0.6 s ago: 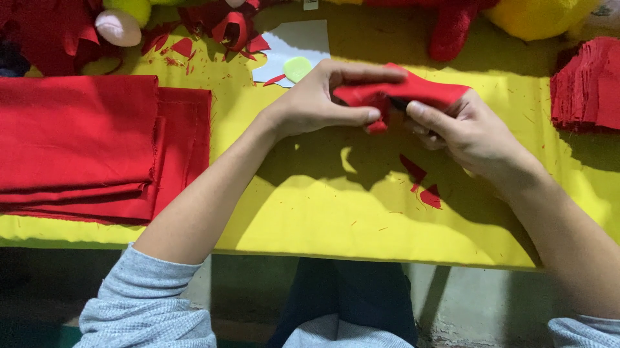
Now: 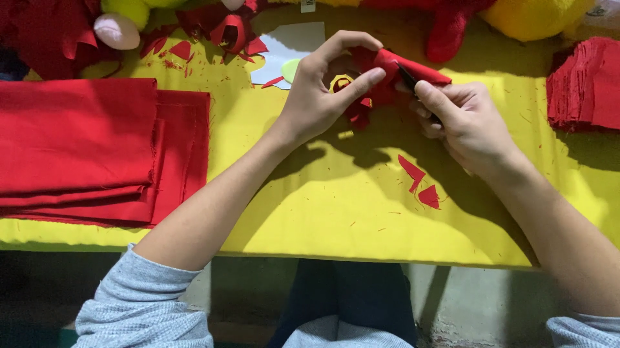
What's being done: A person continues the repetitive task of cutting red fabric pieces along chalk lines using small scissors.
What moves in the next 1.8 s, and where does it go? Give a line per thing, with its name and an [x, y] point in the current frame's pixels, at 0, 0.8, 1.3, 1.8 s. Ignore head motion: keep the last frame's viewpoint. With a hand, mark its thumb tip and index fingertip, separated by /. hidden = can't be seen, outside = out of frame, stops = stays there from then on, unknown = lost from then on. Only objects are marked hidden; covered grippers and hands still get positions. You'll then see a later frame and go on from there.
red fabric piece: [389, 77] [374, 70] [380, 68] [391, 71]
small black scissors: [417, 89] [411, 114] [410, 105] [411, 105]
left hand: [382, 73]/[378, 50] [358, 71]/[369, 28] [367, 78]/[375, 31] [376, 95]/[392, 51]
right hand: [417, 87]/[402, 103] [417, 109]/[398, 123] [415, 97]/[390, 108] [411, 94]/[410, 129]

